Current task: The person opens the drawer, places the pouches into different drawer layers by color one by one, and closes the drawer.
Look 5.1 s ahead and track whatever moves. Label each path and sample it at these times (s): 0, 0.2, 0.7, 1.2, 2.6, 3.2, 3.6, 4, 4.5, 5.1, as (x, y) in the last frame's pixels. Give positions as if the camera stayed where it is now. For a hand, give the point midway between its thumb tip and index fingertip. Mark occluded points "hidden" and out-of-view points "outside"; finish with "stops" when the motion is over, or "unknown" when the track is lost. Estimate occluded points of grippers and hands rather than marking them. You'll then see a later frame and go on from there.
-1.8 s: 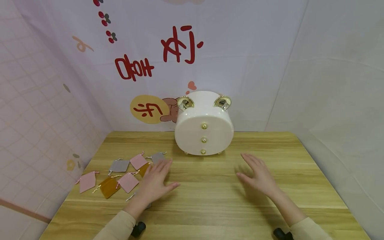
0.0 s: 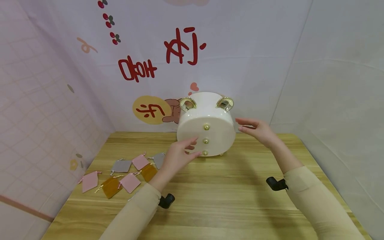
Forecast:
white top drawer with gold knob: (206, 125) (206, 125) (206, 125) (206, 125) (207, 124) (206, 124) (207, 125) (207, 128) (208, 135) (208, 141)
left hand: (201, 146) (202, 141) (204, 133) (207, 130) (209, 127) (208, 128) (208, 129) (208, 134) (210, 143) (211, 153)
right hand: (239, 124) (237, 121) (235, 117) (234, 115) (229, 116) stops

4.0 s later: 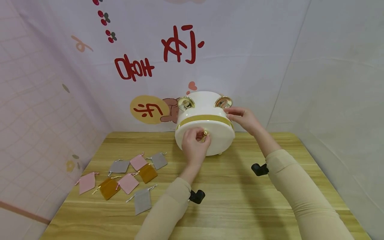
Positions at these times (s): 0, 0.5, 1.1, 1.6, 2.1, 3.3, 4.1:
white top drawer with gold knob: (205, 128) (207, 135) (207, 140) (207, 143) stops
left hand: (206, 134) (208, 143) (210, 153) (210, 157) (211, 158) (195, 165) (163, 164)

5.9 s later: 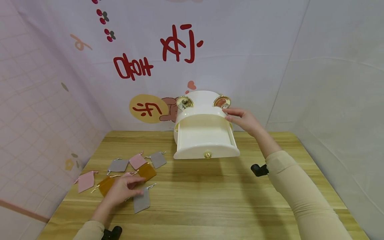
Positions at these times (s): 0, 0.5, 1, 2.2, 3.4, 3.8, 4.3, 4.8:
gray drawstring pouch: (142, 200) (142, 200) (141, 200) (140, 195) (149, 164) (157, 154) (170, 147) (179, 139)
left hand: (144, 188) (144, 190) (144, 190) (144, 187) (150, 154) (158, 143) (172, 134) (181, 126)

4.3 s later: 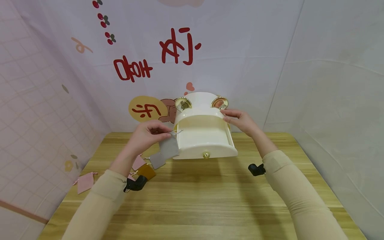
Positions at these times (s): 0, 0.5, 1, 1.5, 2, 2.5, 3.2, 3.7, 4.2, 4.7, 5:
gray drawstring pouch: (169, 146) (178, 139) (187, 129) (195, 130) (199, 133) (201, 136) stops
left hand: (171, 134) (180, 126) (190, 116) (198, 117) (202, 121) (195, 120) (175, 121) (166, 130) (161, 137) (157, 142) (155, 145)

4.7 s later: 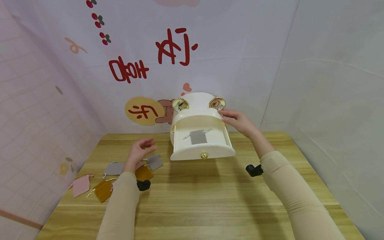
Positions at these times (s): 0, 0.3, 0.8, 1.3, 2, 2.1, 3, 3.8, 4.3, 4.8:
gray drawstring pouch: (155, 162) (155, 162) (155, 162) (155, 162) (156, 162) (155, 163) (154, 156) (153, 134) (159, 126) (172, 123)
left hand: (154, 143) (152, 146) (150, 153) (152, 157) (153, 158) (153, 159) (151, 147) (148, 125) (154, 116) (171, 113)

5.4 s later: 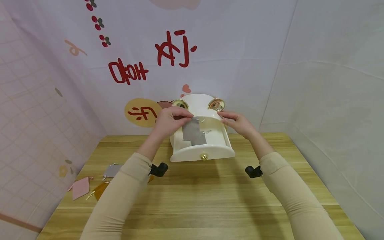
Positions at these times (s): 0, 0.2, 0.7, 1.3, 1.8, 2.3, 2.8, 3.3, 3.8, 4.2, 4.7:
gray drawstring pouch: (191, 129) (193, 131) (192, 140) stops
left hand: (191, 117) (195, 119) (194, 120) (179, 123) (160, 126) (141, 131) (122, 139) (112, 150) (106, 158) (107, 164) (109, 167)

